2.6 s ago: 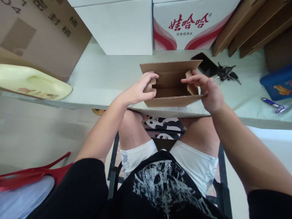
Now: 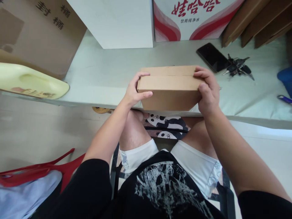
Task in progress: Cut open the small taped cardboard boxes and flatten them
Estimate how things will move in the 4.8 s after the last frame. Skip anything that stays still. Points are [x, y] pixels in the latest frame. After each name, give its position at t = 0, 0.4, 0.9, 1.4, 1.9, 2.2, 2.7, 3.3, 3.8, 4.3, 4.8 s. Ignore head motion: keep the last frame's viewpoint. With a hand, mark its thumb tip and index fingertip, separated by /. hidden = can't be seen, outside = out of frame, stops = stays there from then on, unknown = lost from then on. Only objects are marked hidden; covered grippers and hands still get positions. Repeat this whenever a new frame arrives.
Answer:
small brown cardboard box with torn seam: [171, 88] [169, 105] [174, 102] [170, 97] [167, 84] [166, 84] [162, 85] [172, 85] stops
white utility knife: hidden [214, 92] [214, 92] [214, 92] [214, 92] [214, 92] [214, 92] [214, 92] [199, 95] [206, 95] [211, 86]
left hand: [152, 96]/[149, 76] [147, 85]/[149, 89] [141, 113]/[149, 74] [142, 82]/[147, 74] [142, 74]/[148, 82] [143, 74]/[148, 83] [141, 70]/[137, 66] [171, 83]/[172, 71] [165, 82]/[171, 71] [163, 81]/[171, 71] [162, 80]/[170, 71]
right hand: [198, 87]/[191, 76] [193, 96]/[188, 86] [198, 89]/[186, 90] [197, 81]/[182, 91] [189, 93]/[184, 95] [203, 80]/[204, 67] [187, 76]/[182, 65] [213, 77]/[210, 70] [197, 92]/[194, 90] [206, 99]/[202, 95] [210, 92]/[207, 89]

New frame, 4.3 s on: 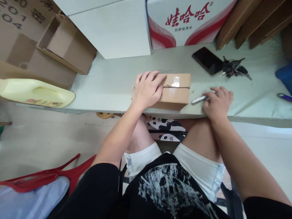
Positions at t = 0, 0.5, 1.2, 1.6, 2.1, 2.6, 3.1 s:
white utility knife: [203, 97] [207, 89] [239, 56] [233, 64] [223, 73] [216, 76] [213, 78]
left hand: [160, 86]/[168, 77] [160, 86]/[167, 77] [162, 85]/[167, 76] [169, 90]/[166, 77] [169, 88]/[166, 77] stops
right hand: [205, 101]/[201, 97] [209, 93]/[205, 91] [205, 67]/[200, 68] [199, 70]/[193, 75] [190, 75]/[187, 83] [188, 77]/[185, 84] [184, 79]/[184, 85]

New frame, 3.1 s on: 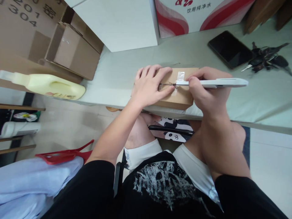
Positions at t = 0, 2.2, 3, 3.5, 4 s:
white utility knife: [213, 83] [226, 71] [209, 74] [215, 81] [220, 88]
left hand: [173, 87]/[171, 72] [173, 87]/[170, 69] [164, 84]/[165, 69] [160, 74]/[161, 75] [161, 84]/[164, 74]
right hand: [187, 77]/[187, 84] [214, 85]/[213, 74] [210, 75]/[205, 69] [193, 86]/[191, 80] [192, 86]/[188, 75]

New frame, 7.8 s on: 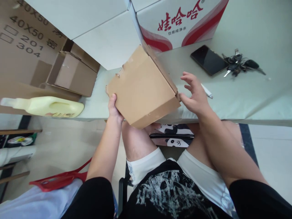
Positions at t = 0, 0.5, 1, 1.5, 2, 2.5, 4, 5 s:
small brown cardboard box with torn seam: [142, 88] [152, 94] [156, 83] [153, 80] [164, 75] [161, 78] outside outside
left hand: [114, 93]/[122, 90] [124, 91]/[131, 92] [121, 93]/[127, 88] [148, 101]/[125, 86] [141, 111]/[133, 89] unknown
right hand: [178, 95]/[179, 78] [174, 94]/[175, 82] [182, 89]/[177, 81] [179, 90]/[180, 76] unknown

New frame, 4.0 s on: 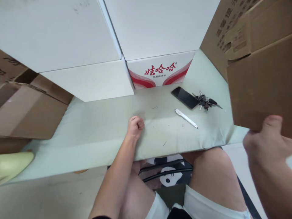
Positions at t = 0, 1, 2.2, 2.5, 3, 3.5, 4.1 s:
small brown cardboard box with torn seam: [261, 76] [198, 55] [203, 53] stops
small open-topped brown cardboard box: [30, 113] [30, 113] [30, 113] [30, 113] [30, 113] [30, 113] [37, 124]
left hand: [143, 120]/[133, 124] [149, 116]/[137, 123] [150, 117]/[139, 123] [141, 118]/[131, 123] [100, 131]/[94, 139] [15, 129]/[3, 128] [15, 137]/[0, 153]
right hand: [259, 108]/[282, 102] [184, 82]/[190, 69] [195, 84]/[204, 74] [155, 113]/[155, 103] [128, 141]/[125, 134] stops

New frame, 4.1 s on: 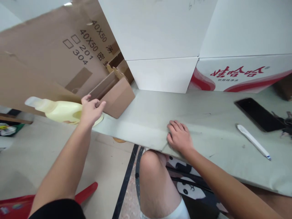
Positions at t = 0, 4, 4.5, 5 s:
small open-topped brown cardboard box: [113, 94] [212, 119] [216, 118] [203, 123]
left hand: [109, 100]/[100, 107] [195, 140]/[177, 140] [195, 141]/[177, 141] [177, 134]/[174, 140]

